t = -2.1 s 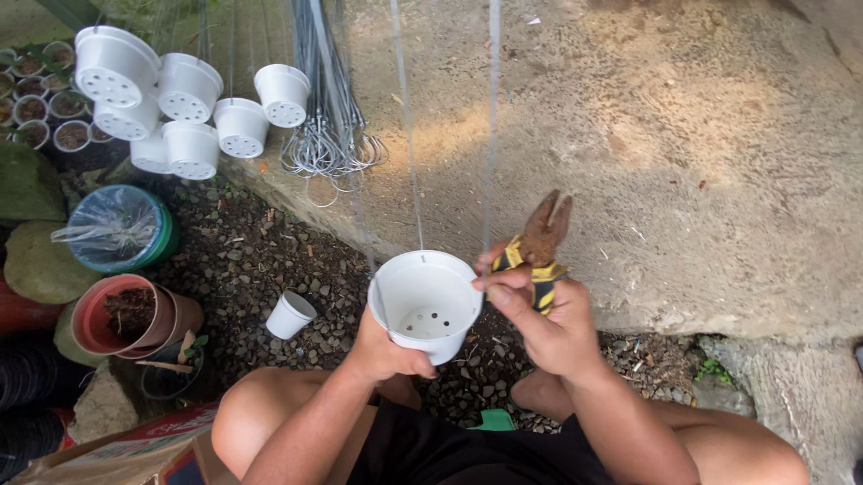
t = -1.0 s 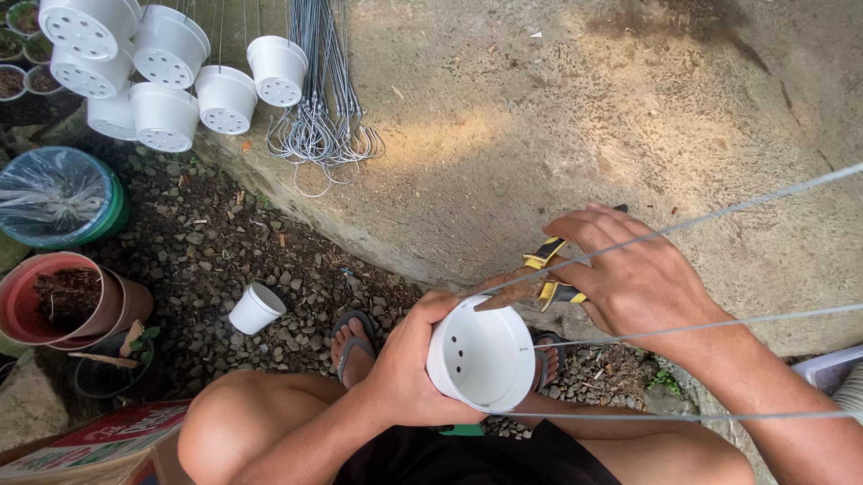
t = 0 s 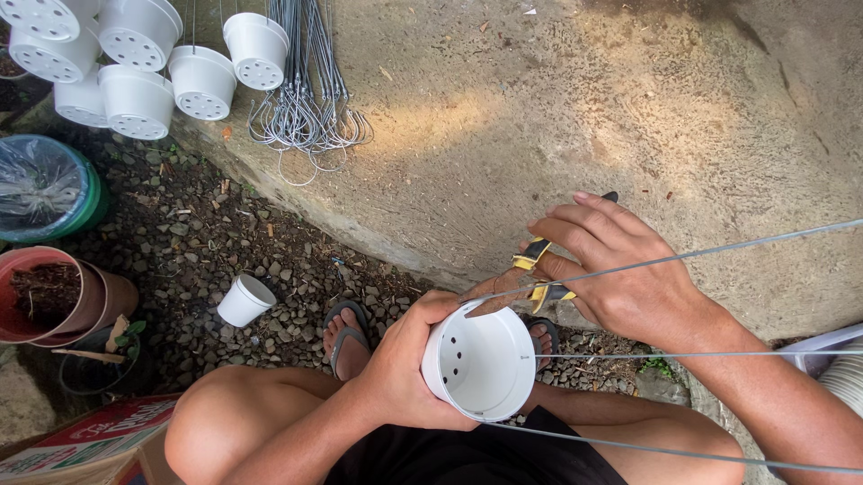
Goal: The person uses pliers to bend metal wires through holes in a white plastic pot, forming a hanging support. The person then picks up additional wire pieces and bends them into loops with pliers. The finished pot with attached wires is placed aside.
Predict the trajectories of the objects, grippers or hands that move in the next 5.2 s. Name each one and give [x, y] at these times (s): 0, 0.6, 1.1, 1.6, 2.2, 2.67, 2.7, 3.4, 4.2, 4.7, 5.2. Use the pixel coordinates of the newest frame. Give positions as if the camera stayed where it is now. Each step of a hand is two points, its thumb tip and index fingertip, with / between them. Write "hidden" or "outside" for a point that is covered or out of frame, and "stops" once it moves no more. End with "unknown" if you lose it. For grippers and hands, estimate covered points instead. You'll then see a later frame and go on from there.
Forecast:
white plastic pot with wire hanger: [479, 361] [484, 369] [487, 374] [490, 361] [494, 361] [494, 366] [494, 366] [493, 355] [490, 318] [484, 306] [477, 316]
rusty pliers with yellow and black handles: [537, 275] [540, 276] [543, 281] [547, 273] [548, 275] [550, 279] [550, 279] [549, 271] [560, 248] stops
left hand: [484, 415]/[465, 304] [488, 421]/[461, 318] [494, 429]/[467, 322] [497, 412]/[472, 314] [496, 413]/[474, 314] [495, 416]/[474, 321] [496, 417]/[475, 322] [495, 408]/[473, 309] [516, 352]/[458, 278] [506, 351]/[449, 260] [487, 377]/[463, 274]
right hand: [558, 282]/[538, 258] [564, 284]/[543, 253] [561, 284]/[547, 258] [557, 281]/[551, 261] [562, 285]/[554, 266] [573, 287]/[555, 274] [574, 289]/[554, 275] [578, 284]/[551, 262] [545, 270]/[524, 270] [556, 270]/[525, 270] [530, 278]/[513, 274]

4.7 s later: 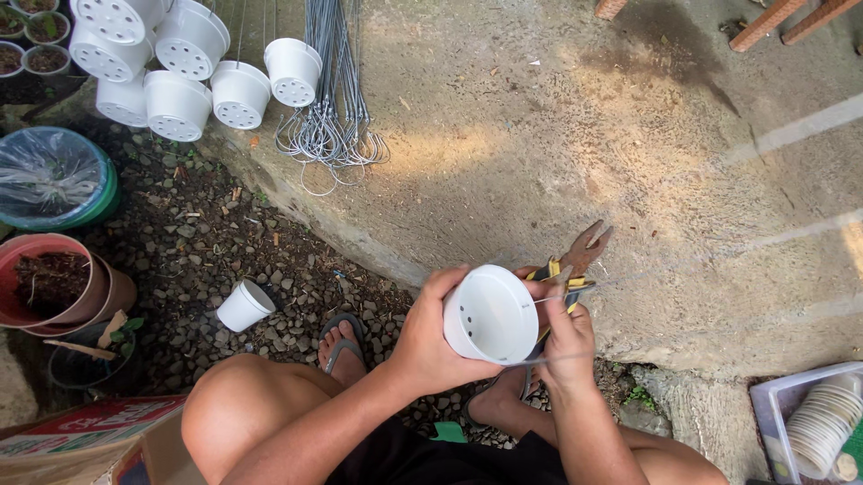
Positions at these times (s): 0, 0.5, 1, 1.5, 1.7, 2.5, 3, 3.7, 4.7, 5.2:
white plastic pot with wire hanger: [491, 315] [483, 325] [490, 362] [493, 378] [494, 379] [494, 386] [495, 389] [488, 341] [484, 328] [473, 265]
rusty pliers with yellow and black handles: [562, 273] [558, 273] [561, 296] [558, 304] [560, 306] [560, 317] [560, 320] [570, 280] [537, 260] [548, 254]
left hand: [508, 361]/[462, 270] [491, 384]/[471, 287] [490, 423]/[472, 283] [490, 442]/[491, 300] [490, 442]/[492, 301] [487, 441]/[509, 314] [483, 439]/[515, 318] [485, 399]/[483, 288] [475, 375]/[484, 290] [459, 282]/[439, 215]
right hand: [555, 290]/[525, 289] [532, 295]/[516, 291] [591, 318]/[562, 289] [581, 319]/[561, 296] [576, 319]/[569, 300] [588, 329]/[570, 315] [594, 330]/[573, 315] [549, 297]/[540, 291] [524, 273]/[491, 270] [533, 253]/[511, 231]

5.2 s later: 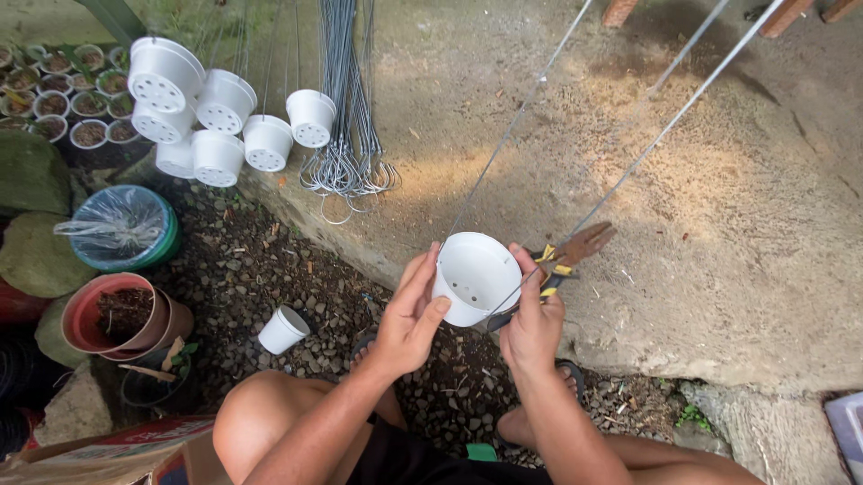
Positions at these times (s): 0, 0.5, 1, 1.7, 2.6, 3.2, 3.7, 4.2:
white plastic pot with wire hanger: [476, 279] [457, 290] [450, 296] [468, 308] [490, 366] [496, 370] [499, 372] [500, 380]
rusty pliers with yellow and black handles: [553, 264] [549, 315] [547, 323] [587, 292] [543, 288] [540, 290] [542, 287] [551, 295]
left hand: [457, 295]/[439, 233] [486, 340]/[434, 254] [475, 347]/[438, 266] [498, 357]/[437, 276] [513, 415]/[466, 317] [519, 423]/[468, 325] [519, 428]/[472, 325] [522, 438]/[471, 331]
right hand: [536, 264]/[516, 243] [493, 317]/[505, 292] [483, 324]/[501, 299] [549, 299]/[547, 285] [562, 288]/[537, 270] [549, 289]/[532, 267] [550, 284]/[536, 261] [571, 286]/[550, 263]

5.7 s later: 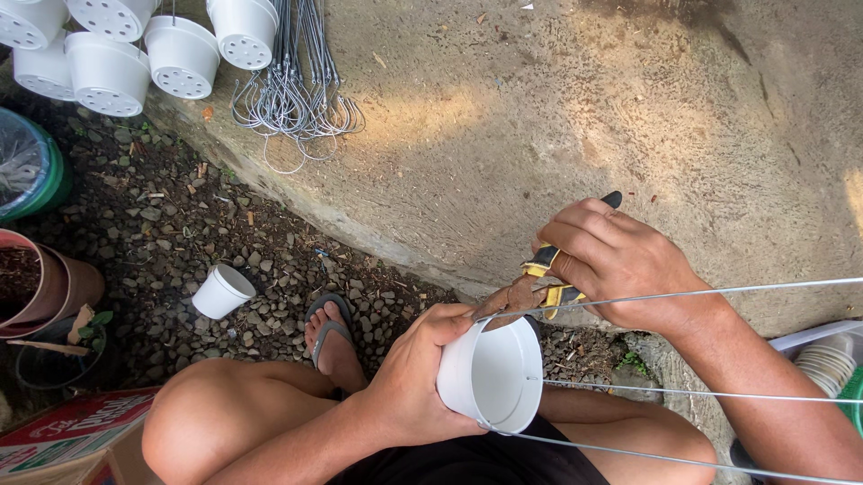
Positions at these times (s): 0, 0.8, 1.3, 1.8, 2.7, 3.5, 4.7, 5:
white plastic pot with wire hanger: [489, 373] [491, 375] [495, 321] [491, 279] [512, 319] [518, 362] stops
rusty pliers with yellow and black handles: [547, 279] [550, 286] [567, 246] [561, 232] [573, 264] [578, 272] stops
left hand: [501, 419]/[468, 321] [500, 419]/[476, 324] [504, 383]/[472, 262] [498, 343]/[478, 232] [527, 376]/[484, 268] [526, 405]/[499, 308] [528, 406]/[501, 307] [526, 407]/[497, 314]
right hand: [561, 284]/[546, 252] [562, 290]/[553, 272] [542, 263]/[535, 248] [538, 241]/[532, 246] [599, 289]/[581, 263] [600, 276]/[576, 251] [581, 283]/[583, 255] [581, 284]/[586, 261]

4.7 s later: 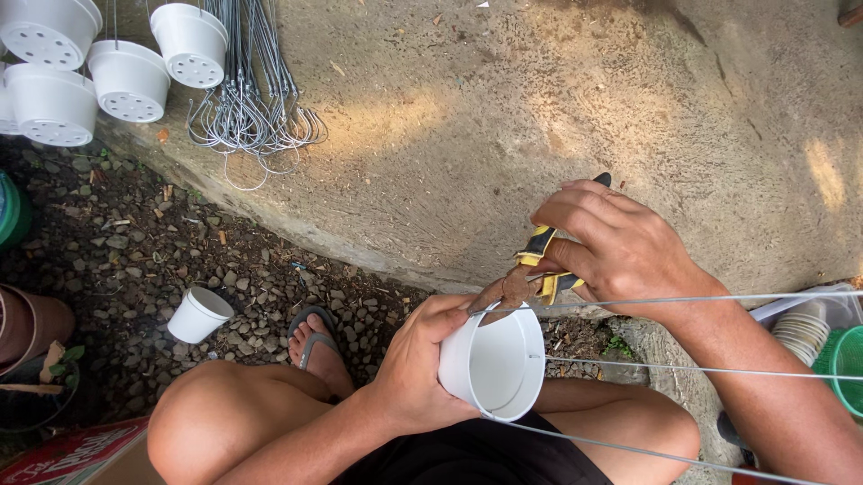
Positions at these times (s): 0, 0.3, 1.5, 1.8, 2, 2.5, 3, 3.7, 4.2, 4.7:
white plastic pot with wire hanger: [492, 361] [492, 364] [497, 376] [496, 376] [495, 374] [475, 313] [470, 295] [451, 321] [457, 326] [445, 288]
rusty pliers with yellow and black handles: [543, 267] [543, 268] [553, 278] [553, 280] [553, 277] [579, 232] [522, 222] hidden hidden [508, 217]
left hand: [508, 403]/[470, 308] [506, 404]/[467, 315] [507, 414]/[477, 329] [509, 412]/[478, 330] [510, 414]/[475, 326] [494, 363]/[442, 269] [481, 354]/[449, 248] [437, 388]/[445, 274] [445, 390]/[450, 280] [465, 346]/[427, 239]
right hand: [547, 276]/[547, 249] [548, 277]/[551, 254] [557, 284]/[561, 261] [554, 288]/[559, 265] [555, 283]/[556, 258] [553, 240]/[548, 229] [493, 225]/[519, 228] [459, 253]/[453, 256] [465, 255]/[459, 245] [481, 214]/[512, 188]

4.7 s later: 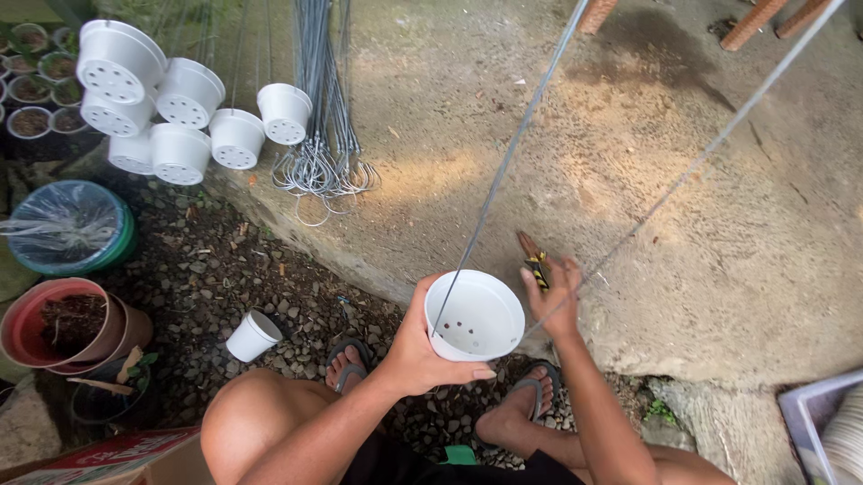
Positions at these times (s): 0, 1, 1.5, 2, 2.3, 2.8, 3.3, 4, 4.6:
white plastic pot with wire hanger: [473, 317] [451, 366] [458, 348] [461, 349] [464, 354] [474, 363] [470, 338] [510, 331] [505, 315]
right hand: [512, 256]/[542, 235] [428, 404]/[444, 314] [429, 387]/[449, 299] [437, 390]/[449, 311] [446, 399]/[455, 317] [440, 392]/[457, 305] [446, 382]/[464, 297] [497, 378]/[496, 298] [501, 366]/[492, 282]

